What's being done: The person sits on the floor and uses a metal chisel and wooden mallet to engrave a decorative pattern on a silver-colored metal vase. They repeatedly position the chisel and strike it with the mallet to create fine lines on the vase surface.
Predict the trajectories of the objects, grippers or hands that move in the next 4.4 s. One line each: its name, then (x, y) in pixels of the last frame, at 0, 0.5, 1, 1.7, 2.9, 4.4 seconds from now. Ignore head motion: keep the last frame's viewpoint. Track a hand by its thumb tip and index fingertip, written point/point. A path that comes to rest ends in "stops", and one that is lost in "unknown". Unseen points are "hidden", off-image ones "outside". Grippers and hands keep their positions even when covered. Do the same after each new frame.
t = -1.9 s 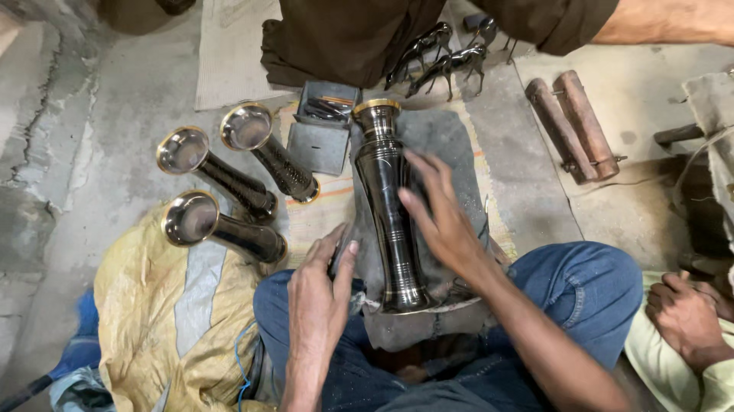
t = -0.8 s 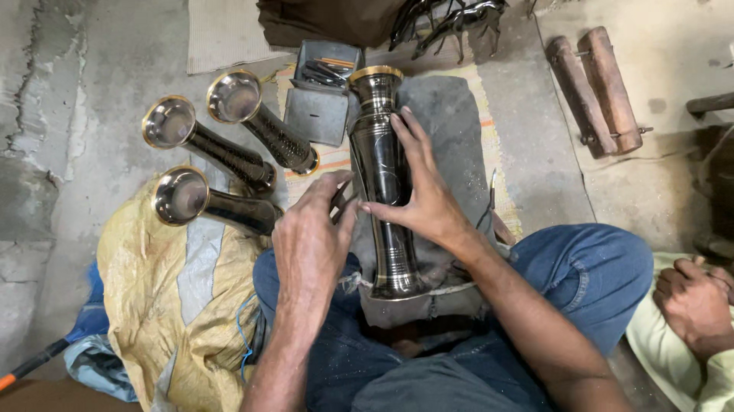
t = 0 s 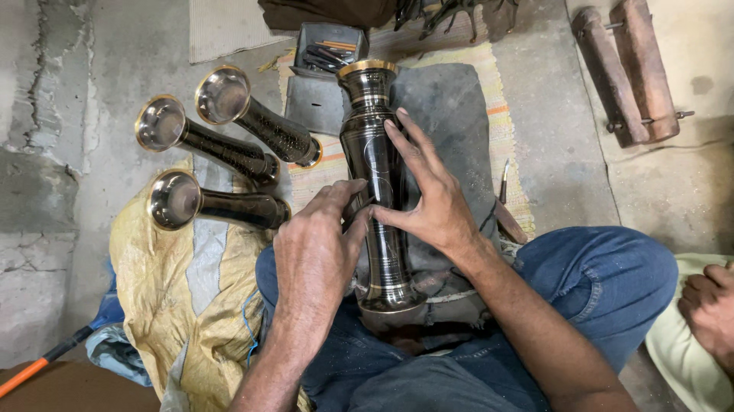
small metal scribing compass tool: (354, 207) (353, 209) (357, 206) hidden (322, 197) hidden
left hand: (367, 212)/(357, 183) (368, 212)/(358, 183) (372, 209)/(361, 182) (373, 195)/(357, 201) (339, 194)/(328, 182) (358, 209)/(371, 190)
right hand: (374, 217)/(390, 121) (372, 221)/(390, 126) (374, 217)/(392, 124) (373, 193)/(384, 120) (357, 212)/(393, 113) (371, 214)/(398, 123)

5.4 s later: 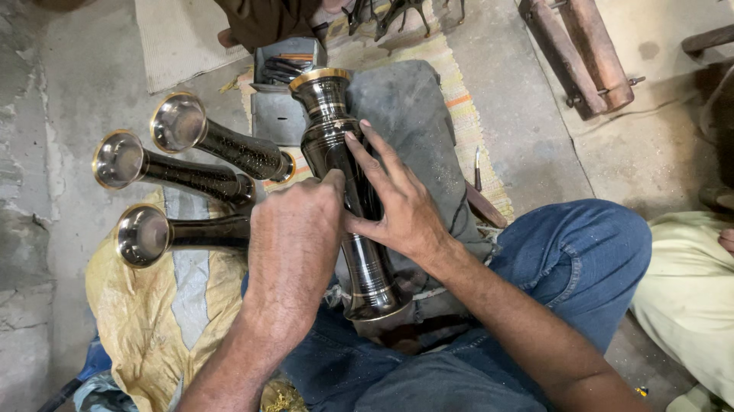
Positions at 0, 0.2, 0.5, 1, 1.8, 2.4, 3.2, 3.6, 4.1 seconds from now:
dark metal vase with gold rim: (350, 195) (351, 193) (349, 189) (348, 188) (347, 191) (338, 194) (347, 187) (335, 192) (339, 189)
small metal scribing compass tool: hidden hidden hidden hidden (318, 202) (315, 216) (290, 240) (287, 209) (291, 201)
left hand: (320, 209)/(324, 192) (322, 206)/(332, 195) (334, 234)/(345, 217) (330, 237)/(336, 220) (327, 209)/(323, 183) (329, 193)/(317, 204) (307, 249)/(281, 224) (301, 208)/(289, 192) (302, 195)/(295, 187)
right hand: (335, 225)/(352, 137) (340, 228)/(352, 137) (353, 261)/(355, 139) (355, 261)/(356, 139) (349, 258)/(355, 139) (344, 259)/(344, 149) (399, 311)/(404, 269) (319, 219)/(336, 125) (321, 213)/(339, 132)

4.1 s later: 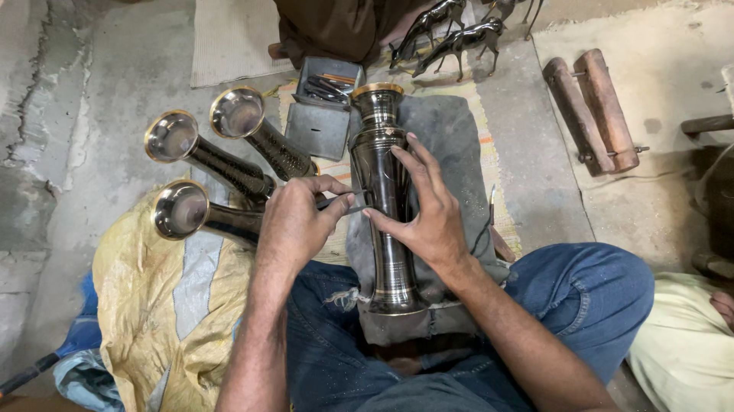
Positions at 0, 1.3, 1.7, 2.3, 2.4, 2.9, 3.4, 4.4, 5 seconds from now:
small metal scribing compass tool: (342, 201) hidden hidden hidden hidden (362, 212) (363, 201) (341, 217) (346, 219)
left hand: (354, 198)/(346, 190) (376, 216)/(384, 207) (366, 234)/(383, 222) (387, 202)/(385, 193) (374, 194)/(376, 188) (367, 221)/(363, 196) (375, 204)/(369, 193) (360, 225)/(350, 197) (366, 226)/(358, 199)
right hand: (364, 218)/(398, 148) (384, 226)/(403, 157) (383, 272)/(404, 158) (381, 271)/(403, 160) (380, 271)/(403, 162) (381, 270)/(401, 161) (381, 268)/(402, 156) (375, 225)/(402, 155) (374, 227)/(399, 159)

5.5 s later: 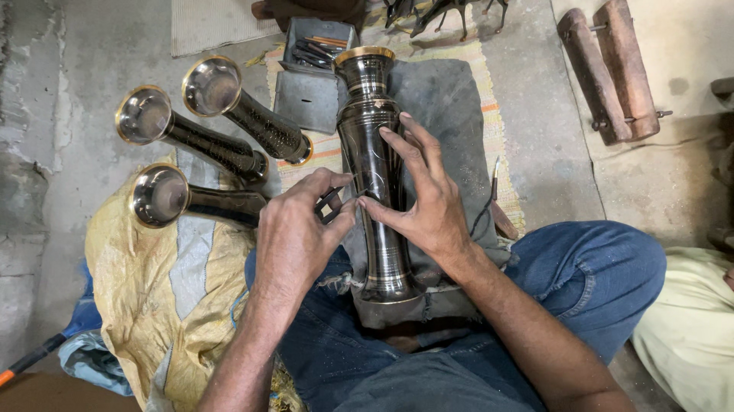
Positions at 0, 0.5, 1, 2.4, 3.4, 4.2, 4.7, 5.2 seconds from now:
small metal scribing compass tool: (333, 200) (341, 200) (331, 202) (334, 239) (345, 228) (351, 234) (355, 237) (355, 241)
left hand: (349, 206)/(343, 179) (348, 209)/(334, 199) (342, 176)/(342, 196) (350, 245)/(343, 218) (358, 233)/(352, 219) (397, 236)/(402, 231) (335, 251)/(361, 236) (358, 249)/(368, 240)
right hand: (361, 207)/(386, 132) (359, 254)/(386, 136) (371, 271)/(389, 175) (368, 254)/(393, 184) (366, 240)/(396, 179) (401, 319)/(414, 204) stops

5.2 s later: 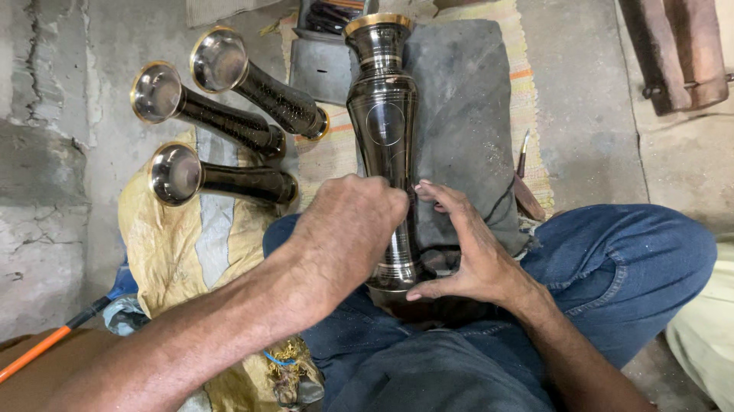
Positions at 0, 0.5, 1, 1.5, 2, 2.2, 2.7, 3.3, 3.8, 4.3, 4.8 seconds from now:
small metal scribing compass tool: (366, 221) (366, 226) (347, 222) (328, 218) (340, 248) (342, 247) hidden hidden (375, 228) (368, 237) (353, 247)
left hand: (368, 230)/(378, 221) (373, 234)/(372, 203) (358, 216)/(375, 206) (344, 232)/(337, 195) (354, 249)/(350, 225) (359, 246)/(353, 226) (368, 245)/(378, 230) (381, 246)/(393, 232) (366, 229)/(367, 214) (364, 245)/(370, 221) (370, 247)/(356, 230)
right hand: (413, 298)/(428, 185) (412, 301)/(427, 188) (415, 304)/(423, 200) (441, 274)/(444, 257) (378, 245)/(414, 171) (376, 246)/(410, 173) (386, 248)/(425, 166) (383, 250)/(428, 168) (382, 249)/(425, 171) (408, 287)/(399, 275) (408, 281)/(402, 272)

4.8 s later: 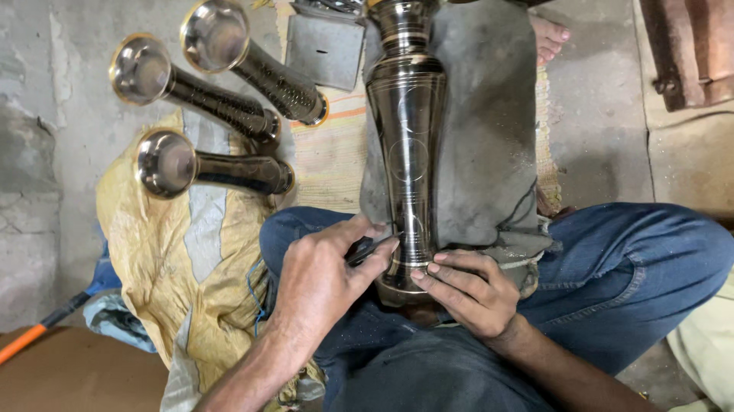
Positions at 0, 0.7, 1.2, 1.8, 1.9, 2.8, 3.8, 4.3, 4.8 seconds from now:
small metal scribing compass tool: (369, 246) (353, 237) (362, 219) (366, 212) (374, 212) hidden (380, 210) (349, 205) hidden
left hand: (388, 246)/(372, 227) (384, 233)/(363, 200) (376, 223)/(374, 198) (373, 222)/(373, 198) (383, 224)/(381, 206) (381, 239)/(394, 217) (388, 217)/(374, 192) (382, 206)/(363, 204) (388, 190)/(371, 206)
right hand: (424, 281)/(420, 272) (457, 278)/(460, 255) (393, 218)/(399, 178) (407, 203)/(401, 184) (402, 217)/(407, 176) (408, 246)/(425, 178) (399, 237)/(426, 172) (399, 238)/(423, 174) (398, 232)/(425, 167)

